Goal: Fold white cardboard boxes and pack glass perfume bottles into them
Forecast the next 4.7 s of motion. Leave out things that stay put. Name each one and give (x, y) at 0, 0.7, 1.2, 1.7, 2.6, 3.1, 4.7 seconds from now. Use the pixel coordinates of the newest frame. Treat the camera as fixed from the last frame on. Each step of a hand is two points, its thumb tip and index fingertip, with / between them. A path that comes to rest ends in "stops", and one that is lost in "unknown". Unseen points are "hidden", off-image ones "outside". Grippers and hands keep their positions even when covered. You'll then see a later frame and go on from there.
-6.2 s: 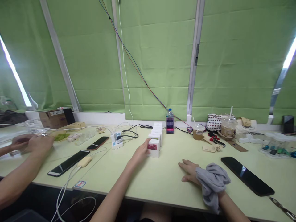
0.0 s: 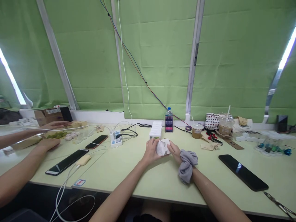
white carton with red picture: (161, 147) (160, 146) (160, 147) (163, 150) (161, 146) (148, 137) (148, 145)
white cardboard insert: hidden hidden hidden hidden hidden (172, 140) (158, 172)
left hand: (166, 155)/(162, 141) (161, 149)/(159, 139) (160, 150)/(159, 138) (163, 154)/(166, 142) (161, 148)/(164, 140) (150, 140)/(148, 131) (140, 136)/(151, 137)
right hand: (165, 144)/(164, 140) (163, 148)/(163, 146) (164, 149)/(160, 149) unknown

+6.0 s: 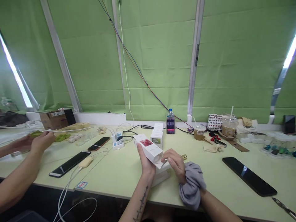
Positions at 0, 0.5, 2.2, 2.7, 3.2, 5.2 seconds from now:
white carton with red picture: (150, 149) (151, 151) (161, 153) (154, 160) (144, 162) (125, 157)
pink glass perfume bottle: (183, 158) (183, 158) (183, 158) (183, 158) (183, 158) (177, 153)
white cardboard insert: (161, 177) (161, 177) (143, 163) (148, 168) (152, 172) (134, 160)
left hand: (137, 144)/(149, 141) (140, 143)/(153, 144) (142, 161)/(139, 160) (151, 159)/(151, 156) (142, 158)/(141, 156) (174, 152)/(179, 152)
right hand: (169, 157)/(162, 163) (161, 160)/(162, 156) (168, 151)/(169, 148) (162, 158)/(161, 153) (160, 161)/(159, 155) (177, 157)/(180, 158)

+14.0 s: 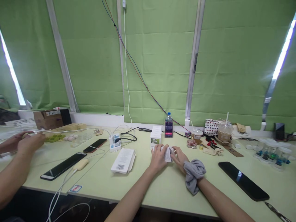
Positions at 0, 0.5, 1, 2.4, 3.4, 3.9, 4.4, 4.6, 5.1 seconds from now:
white carton with green picture: (166, 154) (167, 153) (166, 156) (166, 149) (147, 137) (148, 136) (153, 143) (161, 147) (164, 148)
white cardboard insert: hidden hidden hidden hidden (173, 151) (154, 175) (160, 174) stops
left hand: (167, 159)/(169, 147) (166, 159)/(168, 146) (169, 162)/(170, 146) (170, 156)/(164, 141) (151, 141)/(141, 133) (153, 141)/(141, 134) (151, 138)/(153, 137) (154, 140)/(163, 142) (161, 148)/(164, 144)

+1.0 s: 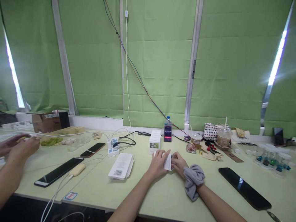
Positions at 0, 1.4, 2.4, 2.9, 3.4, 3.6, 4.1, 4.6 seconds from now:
white carton with green picture: (165, 161) (166, 154) (147, 141) (147, 141) (152, 147) (160, 152) (164, 154) (164, 156)
white cardboard insert: hidden hidden (173, 156) (153, 181) (159, 181) stops
left hand: (168, 168)/(170, 151) (169, 162)/(163, 146) (150, 146)/(140, 138) (152, 145)/(140, 138) (150, 143)/(153, 142) (153, 145)/(163, 147) (161, 153)/(164, 148) (160, 154)/(163, 149)

